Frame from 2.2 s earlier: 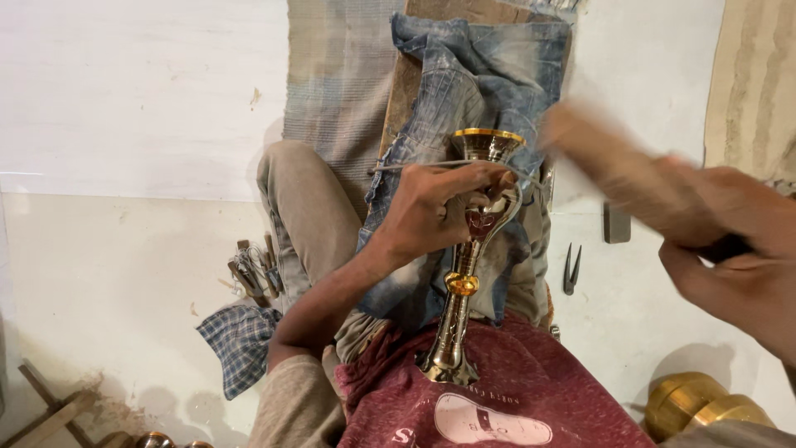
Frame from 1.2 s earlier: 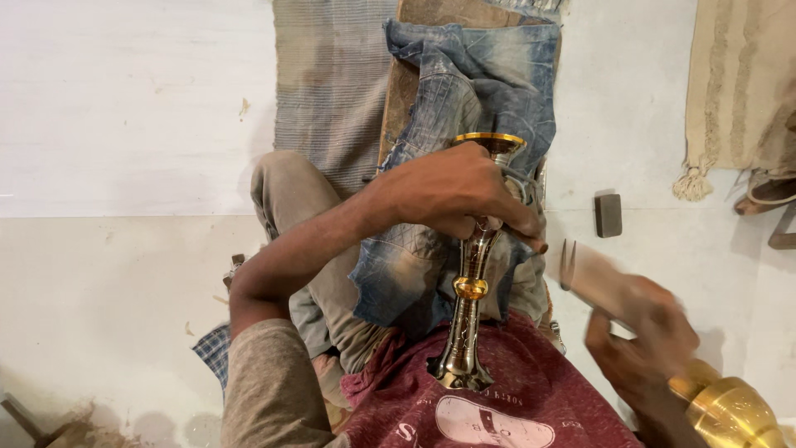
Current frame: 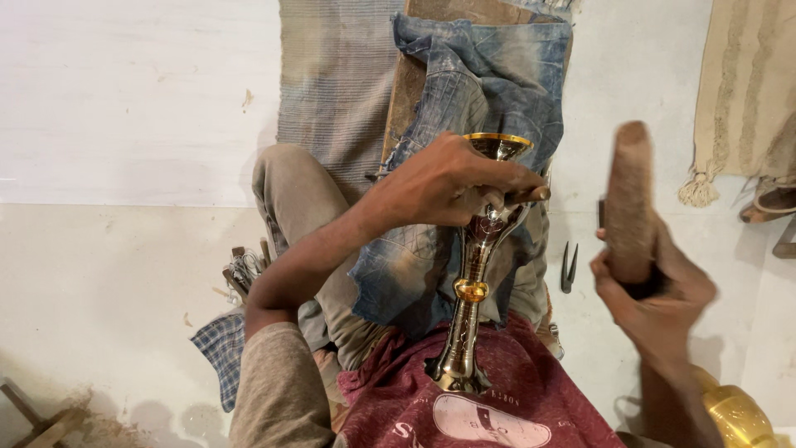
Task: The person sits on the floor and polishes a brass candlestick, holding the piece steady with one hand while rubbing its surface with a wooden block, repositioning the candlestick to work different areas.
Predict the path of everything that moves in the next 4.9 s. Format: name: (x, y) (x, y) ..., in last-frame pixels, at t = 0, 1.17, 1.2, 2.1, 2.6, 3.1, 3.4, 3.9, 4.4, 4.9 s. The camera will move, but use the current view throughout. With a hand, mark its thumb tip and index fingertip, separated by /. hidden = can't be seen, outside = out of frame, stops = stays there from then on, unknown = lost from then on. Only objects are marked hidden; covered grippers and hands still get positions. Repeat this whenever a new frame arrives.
engraved brass candlestick: (475, 261) (476, 260) (478, 260) (479, 259) (479, 258) (477, 258) (473, 250) (464, 241) (460, 257) (462, 261)
long wooden block: (631, 209) (615, 122) (613, 111) (554, 138) (594, 218) (626, 323) (493, 397) (499, 363) (559, 237) (666, 208)
small metal chisel: (530, 195) (478, 176) (478, 176) (470, 184) (497, 221) (522, 255) (410, 115) (471, 155) (504, 193) (507, 206)
left hand: (495, 186)/(538, 182) (463, 189)/(478, 163) (463, 189)/(474, 160) (454, 199)/(468, 177) (475, 221)/(500, 203) (495, 220)/(527, 242) (431, 132)/(423, 101) (476, 178)/(484, 145) (466, 211)/(510, 176) (458, 216)/(504, 190)
right hand: (602, 261)/(635, 211) (707, 191)/(631, 116) (706, 186)/(631, 106) (672, 186)/(566, 122) (677, 261)/(658, 182) (626, 310)/(627, 291) (510, 389)/(508, 341) (473, 373)/(479, 357) (529, 276)/(538, 245) (650, 269)/(653, 211)

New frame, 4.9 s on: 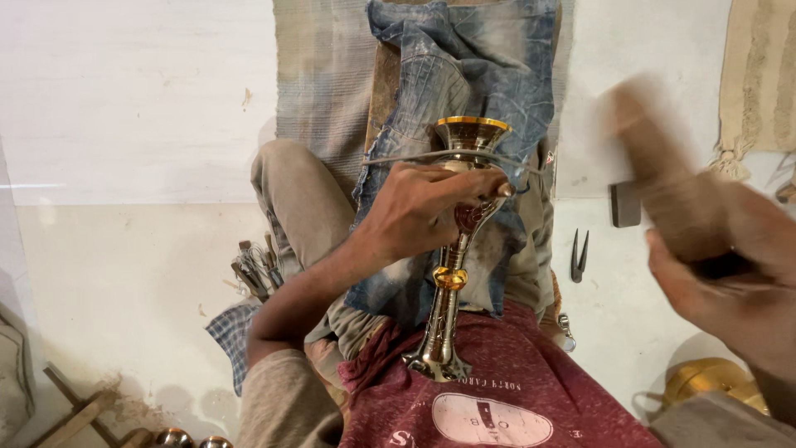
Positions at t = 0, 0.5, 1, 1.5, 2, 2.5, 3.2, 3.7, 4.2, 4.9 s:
engraved brass candlestick: (456, 249) (461, 252) (462, 249) (458, 269) (453, 259) (448, 257) (455, 250) (461, 247) stops
long wooden block: (672, 187) (595, 170) (545, 186) (520, 209) (573, 229) (650, 291) (573, 267) (570, 185) (582, 194) (570, 182)
small metal chisel: (501, 192) (463, 199) hidden hidden hidden (519, 236) (450, 178) (481, 193) (466, 197) (444, 204)
left hand: (453, 203)/(495, 174) (439, 204)/(459, 177) (442, 200)/(451, 198) (453, 218)/(449, 209) (451, 235)/(470, 203) (484, 207)/(516, 223) (461, 182)/(472, 170) (450, 202)/(478, 173) (446, 201)/(466, 191) (446, 203)/(449, 190)
right hand: (655, 253)/(657, 190) (674, 235)/(608, 166) (640, 225)/(559, 168) (625, 250)/(555, 188) (641, 266)/(626, 214) (582, 286)/(606, 276) (534, 293)/(565, 269) (576, 235)/(601, 173) (659, 244)/(601, 171) (680, 228)/(587, 166)

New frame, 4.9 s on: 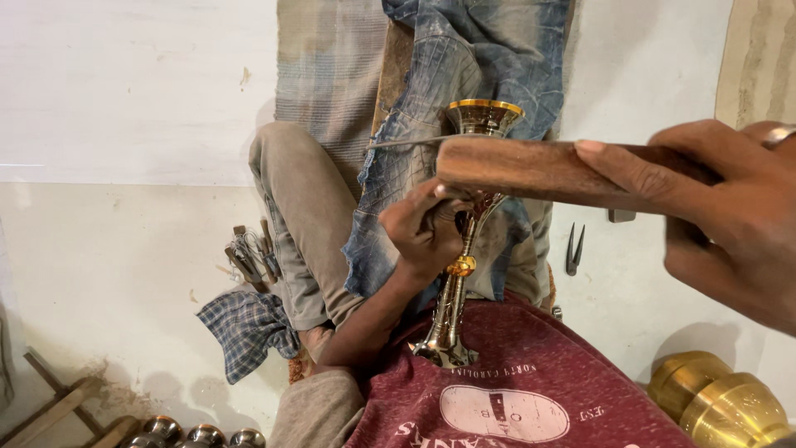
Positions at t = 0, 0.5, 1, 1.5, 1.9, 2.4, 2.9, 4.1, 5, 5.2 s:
engraved brass candlestick: (469, 239) (465, 241) (450, 267) (449, 254) (442, 251) (456, 235) (470, 234) (458, 224) (443, 195) (445, 197)
long wooden block: (575, 174) (553, 208) (579, 224) (575, 232) (565, 262) (560, 261) (543, 176) (490, 275) (433, 338) (434, 334)
small metal chisel: (448, 193) hidden hidden hidden (517, 222) (487, 162) (460, 186) (404, 172) (378, 219) (384, 217)
left hand: (450, 192)/(453, 178) (447, 206)/(451, 210) (470, 213)/(462, 187) (467, 213)/(501, 186) (481, 201)/(510, 207) (477, 153)/(503, 149) (454, 186)/(464, 174) (420, 180)/(404, 158) (390, 234)/(382, 211) (396, 232)/(390, 209)
right hand: (681, 222)/(593, 158) (638, 248)/(556, 200) (637, 249)/(585, 204) (601, 249)/(612, 232) (556, 278)/(575, 256) (537, 286)/(569, 252) (572, 227)/(582, 167) (524, 303)/(480, 259) (450, 335)/(428, 292) (457, 350)/(431, 303)

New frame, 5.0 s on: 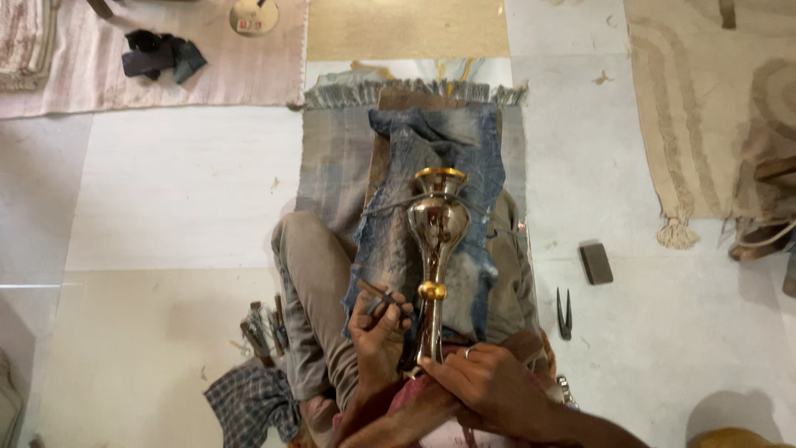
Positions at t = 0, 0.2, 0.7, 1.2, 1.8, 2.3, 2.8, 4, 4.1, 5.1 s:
engraved brass candlestick: (434, 266) (435, 268) (444, 270) (451, 279) (455, 282) (455, 282) stops
long wooden block: (435, 408) (435, 402) (576, 316) (539, 292) (560, 328) (534, 255) (489, 232) (543, 316) (611, 353) (570, 353)
small metal chisel: (379, 295) (384, 290) (451, 215) (489, 258) (493, 272) (454, 242) hidden (482, 268) (489, 283) (462, 237)
left hand: (390, 307)/(383, 288) (395, 303)/(389, 284) (450, 223)/(467, 201) (452, 242)/(495, 252) (459, 242)/(502, 255) (435, 238)/(444, 234) (428, 251)/(435, 245) (457, 260)/(488, 262) (461, 264)/(489, 272) (457, 229)/(470, 231)
right hand: (453, 406)/(426, 358) (460, 420)/(429, 368) (498, 308)/(499, 302) (523, 336)/(535, 303) (565, 345)/(582, 333) (544, 297)/(551, 245) (567, 255)/(495, 214) (561, 349)/(568, 320) (569, 349)/(574, 343) (550, 362)/(569, 352)

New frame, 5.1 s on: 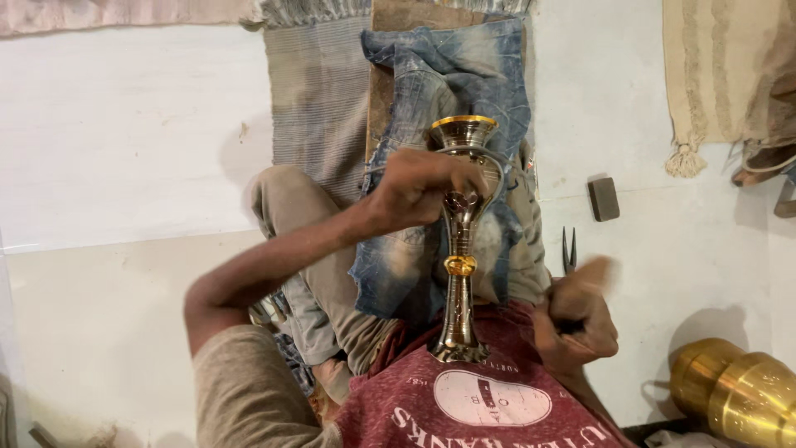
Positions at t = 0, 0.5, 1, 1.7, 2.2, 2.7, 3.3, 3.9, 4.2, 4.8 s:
engraved brass candlestick: (461, 239) (443, 237) (434, 237) (440, 237) (447, 240) (444, 239) (441, 238) (438, 246) stops
long wooden block: (577, 294) (522, 236) (510, 247) (566, 229) (524, 178) (515, 184) (523, 174) (516, 200) (518, 222) (567, 289)
small metal chisel: (478, 189) (490, 204) (487, 227) (474, 207) (423, 197) (424, 207) hidden hidden hidden (479, 238)
left hand: (470, 180)/(489, 183) (457, 198)/(495, 192) (469, 211)/(478, 213) (430, 204)/(467, 197) (423, 191)/(434, 182) (419, 203)/(422, 194) (423, 216)/(436, 191) (431, 226)/(457, 194) (437, 213)/(476, 197) (447, 216)/(482, 223)
right hand: (557, 303)/(577, 293) (499, 279)/(526, 241) (505, 284)/(531, 254) (573, 264)/(586, 227) (566, 232)/(551, 164) (570, 214)/(524, 174) (578, 216)/(563, 156) (559, 241)/(564, 192) (543, 271)/(551, 223) (537, 283)/(548, 291)

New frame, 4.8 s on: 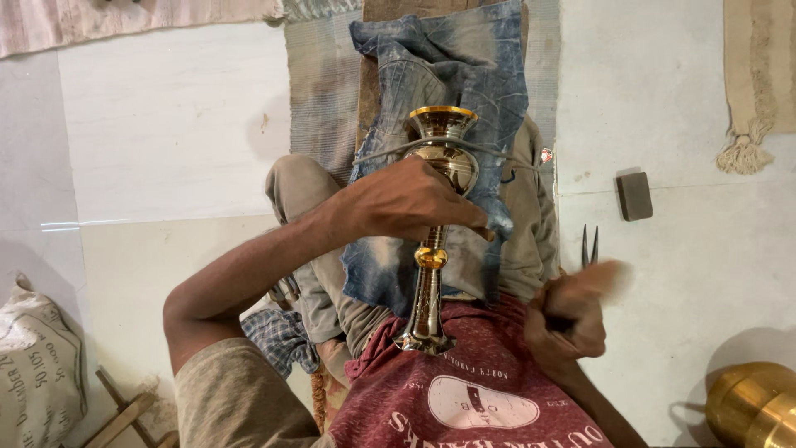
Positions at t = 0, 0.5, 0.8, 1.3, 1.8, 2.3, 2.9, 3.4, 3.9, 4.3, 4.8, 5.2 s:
engraved brass candlestick: (434, 236) (435, 233) (428, 231) (424, 233) (435, 232) (440, 234) (435, 245) (432, 244) (429, 256) (424, 259) (429, 243) (427, 240)
long wooden block: (582, 291) (535, 243) (520, 244) (568, 267) (558, 204) (522, 175) (483, 192) (540, 208) (518, 207) (544, 203) (529, 235) (521, 240)
small metal chisel: (483, 231) (494, 192) (490, 205) (491, 219) (466, 191) (442, 185) hidden hidden hidden (484, 208) (477, 197) (484, 186)
left hand: (451, 207)/(486, 217) (459, 190)/(497, 182) (450, 178)/(500, 190) (456, 190)/(493, 208) (426, 202)/(456, 180) (419, 190)/(424, 176) (431, 211)/(435, 196) (423, 221)/(433, 206) (429, 229)/(448, 208) (434, 217)/(465, 209) (430, 201)/(473, 193) (451, 193)/(491, 176)
right hand: (550, 283)/(561, 292) (524, 288)/(553, 243) (510, 286)/(538, 244) (531, 278)/(546, 268) (585, 255)/(600, 208) (567, 211)/(528, 155) (541, 212)/(516, 171) (555, 210)/(515, 195) (561, 236)/(539, 192) (555, 250)/(563, 245) (538, 277)/(555, 234) (510, 286)/(523, 248)

